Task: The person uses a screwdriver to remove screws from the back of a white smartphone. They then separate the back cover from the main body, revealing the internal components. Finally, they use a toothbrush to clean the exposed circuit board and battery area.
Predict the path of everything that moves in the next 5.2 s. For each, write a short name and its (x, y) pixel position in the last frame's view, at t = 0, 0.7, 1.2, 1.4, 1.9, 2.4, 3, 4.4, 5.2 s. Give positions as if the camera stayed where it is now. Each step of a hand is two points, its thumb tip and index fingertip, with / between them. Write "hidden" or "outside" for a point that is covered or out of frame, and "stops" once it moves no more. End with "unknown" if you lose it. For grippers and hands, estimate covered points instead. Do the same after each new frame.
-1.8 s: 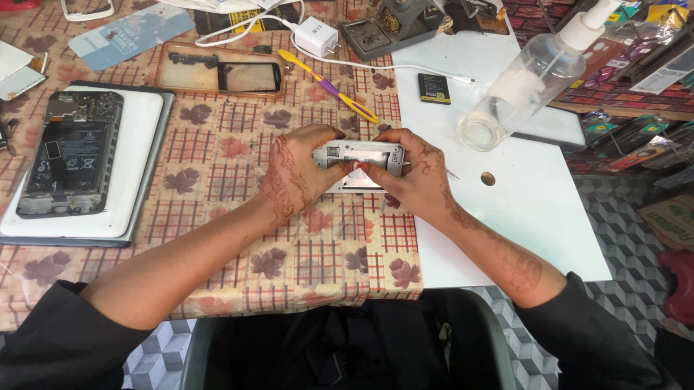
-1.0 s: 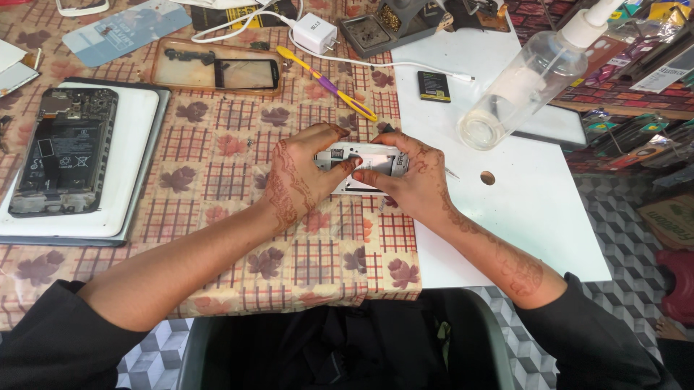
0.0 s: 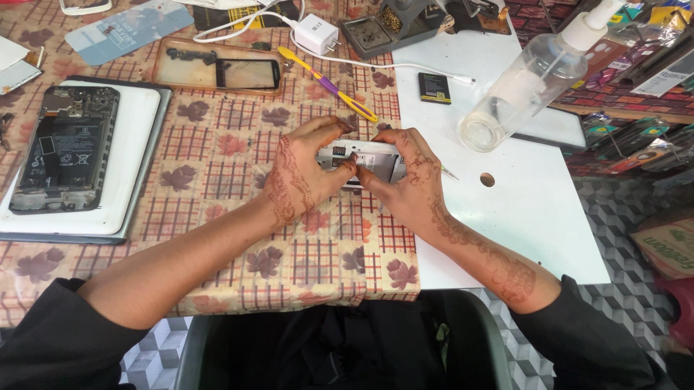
white phone back frame: (363, 164) (365, 149) (365, 155) (363, 157) (336, 137) (248, 190) (248, 208) stops
black phone body: (375, 166) (377, 150) (372, 127) (375, 157) (358, 155) (358, 162) (351, 196) stops
teal main circuit board: hidden hidden hidden (342, 147) (329, 158) (329, 162) (329, 176) (328, 133) (319, 128)
narrow teal sub-board with flex strip: hidden hidden hidden hidden (389, 177) (386, 207) (381, 244) (381, 183) hidden
left hand: (349, 165)/(346, 127) (349, 163)/(323, 114) (355, 177)/(321, 118) (354, 174)/(323, 120) (317, 141)/(300, 69) (242, 183)/(298, 112) (268, 198)/(315, 141) (304, 139)/(322, 107) (305, 132)/(307, 106)
right hand: (360, 171)/(376, 140) (365, 161)/(392, 131) (375, 155)/(388, 128) (376, 164)/(385, 136) (405, 122)/(391, 117) (353, 190)/(364, 134) (358, 175)/(367, 154) (363, 191)/(365, 172) (386, 218)/(363, 170)

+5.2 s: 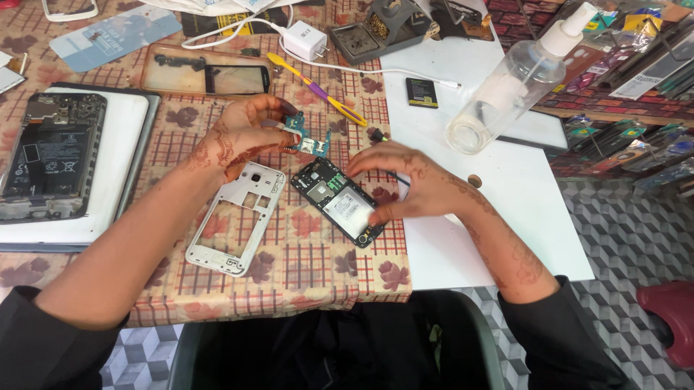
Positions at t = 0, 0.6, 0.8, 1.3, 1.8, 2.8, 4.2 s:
black phone body: (338, 202) (331, 201) (328, 196) (328, 194) (328, 193) (314, 161) (314, 161)
teal main circuit board: (307, 136) (311, 133) (310, 133) (310, 133) (310, 133) (304, 135) (307, 173)
yellow and purple toothbrush: (318, 90) (318, 90) (318, 90) (318, 90) (318, 90) (318, 90) (356, 122)
left hand: (293, 140)/(296, 115) (289, 148)/(292, 117) (284, 136)/(286, 111) (267, 122)/(271, 106) (263, 116)/(275, 94) (289, 134)/(291, 112) (299, 197)/(316, 133)
right hand: (374, 225)/(350, 178) (356, 259)/(338, 204) (348, 257)/(338, 200) (345, 250)/(337, 194) (344, 250)/(336, 195) (341, 166)/(338, 134) (371, 188)/(361, 122)

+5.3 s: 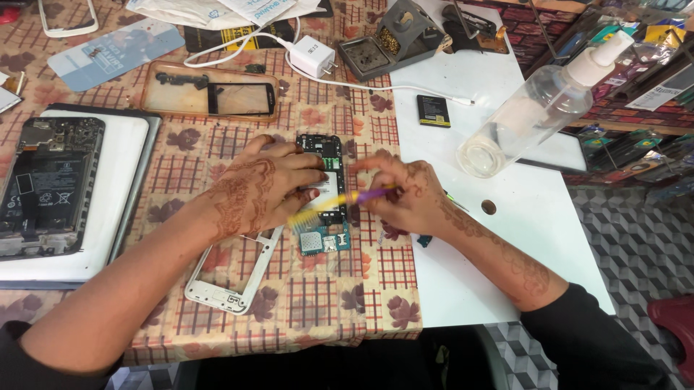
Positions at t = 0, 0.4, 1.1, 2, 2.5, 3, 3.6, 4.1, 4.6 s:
teal main circuit board: (322, 237) (318, 234) (325, 245) stops
yellow and purple toothbrush: (356, 198) (347, 259) (348, 253) (405, 214) (407, 169) (411, 147) (402, 157) (406, 178) (411, 228)
left hand: (309, 199)/(321, 183) (304, 195)/(321, 174) (311, 197)/(323, 162) (312, 273)/(329, 235) (308, 273)/(325, 235) (309, 276)/(324, 236) (306, 274)/(319, 234) (306, 274)/(320, 232) (314, 271)/(315, 237)
right hand: (364, 201)/(351, 174) (356, 258)/(342, 245) (351, 268)/(350, 248) (416, 222)/(400, 200) (418, 182)/(417, 163) (433, 168)/(425, 154) (431, 176)/(414, 164) (416, 190)/(409, 171) (425, 233)/(401, 217)

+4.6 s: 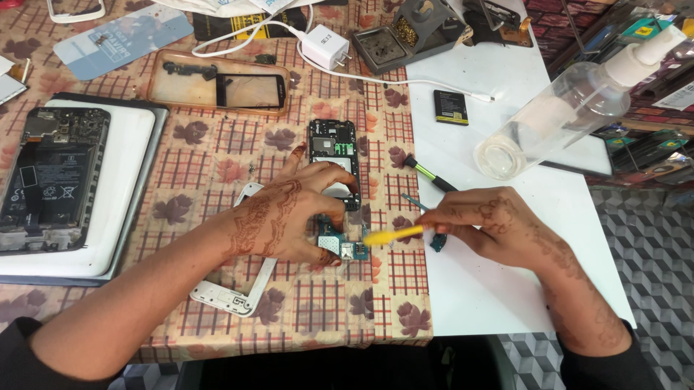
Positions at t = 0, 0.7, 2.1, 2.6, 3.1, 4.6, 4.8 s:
yellow and purple toothbrush: (426, 227) (412, 237) (425, 220) (424, 228) (416, 229) (416, 225) (398, 225)
left hand: (327, 268)/(328, 234) (327, 268)/(328, 234) (333, 266)/(334, 235) (335, 265)/(334, 232) (314, 264)/(336, 234) (321, 271)/(342, 209) (324, 270)/(339, 207)
right hand: (441, 232)/(416, 216) (427, 244)/(398, 233) (438, 225)/(412, 214) (432, 236)/(405, 219) (429, 237)/(402, 221) (428, 234)/(401, 218) (412, 235)/(385, 218)

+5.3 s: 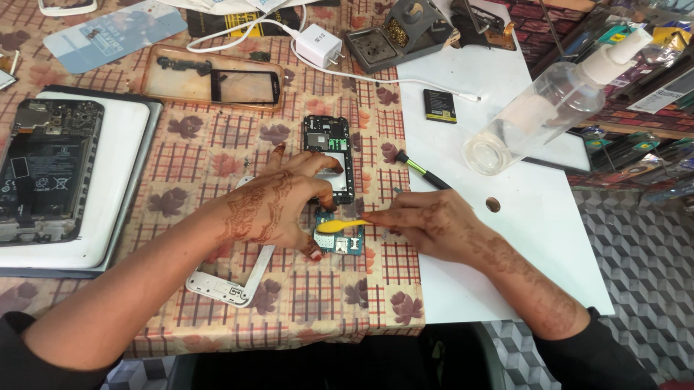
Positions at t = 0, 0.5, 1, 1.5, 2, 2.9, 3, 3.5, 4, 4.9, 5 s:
teal main circuit board: (338, 238) (337, 238) (338, 237) (339, 239) (337, 255) (334, 253) (334, 253) (338, 254) (343, 242) (335, 245) (335, 246)
yellow and purple toothbrush: (378, 221) (374, 218) (384, 212) (373, 224) (370, 235) (377, 253) (385, 250) (398, 211) (444, 176) (391, 228) (381, 231)
left hand: (315, 267)/(325, 210) (312, 266)/(331, 199) (312, 269)/(333, 201) (302, 271)/(335, 198) (306, 228)/(326, 211) (301, 243)/(324, 231) (301, 242)/(324, 230) (306, 250)/(325, 229) (318, 250)/(322, 220) (302, 278)/(323, 233) (304, 277)/(321, 234)
right hand: (392, 231)/(366, 215) (384, 231)/(357, 215) (407, 219)/(372, 204) (386, 235)/(359, 218) (390, 245)/(357, 230) (388, 258)/(363, 253) (395, 251)/(369, 247) (410, 220)/(389, 207) (447, 180)/(439, 162) (404, 235)/(378, 222) (393, 234)/(365, 226)

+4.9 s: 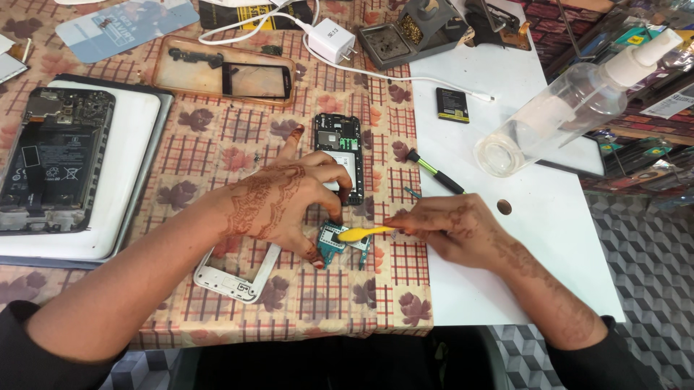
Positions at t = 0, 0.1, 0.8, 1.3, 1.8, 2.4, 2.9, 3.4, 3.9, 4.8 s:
black phone body: (338, 158) (338, 158) (338, 158) (338, 158) (338, 158) (338, 158) (338, 158) (337, 152) (340, 151) (347, 219)
teal main circuit board: (344, 242) (343, 243) (342, 241) (343, 239) (343, 239) (343, 240) (343, 241) (343, 240) (341, 247) (323, 135)
yellow and purple toothbrush: (400, 226) (390, 229) (374, 226) (402, 227) (377, 235) (409, 214) (424, 227) (416, 190) (458, 149) (455, 157)
left hand: (310, 274)/(331, 229) (312, 273)/(330, 230) (313, 268)/(326, 222) (316, 271)/(324, 221) (327, 237)/(320, 222) (328, 238)/(319, 224) (330, 240)/(319, 224) (328, 237)/(320, 222) (324, 251)/(325, 224) (299, 153)/(298, 147)
right hand: (412, 234)/(388, 220) (402, 233)/(374, 223) (389, 234)/(361, 223) (416, 229)/(390, 219) (396, 243)/(363, 230) (432, 219)/(398, 207) (436, 231)/(411, 222) (432, 202)/(406, 186) (467, 163)/(455, 144) (397, 261)/(375, 237)

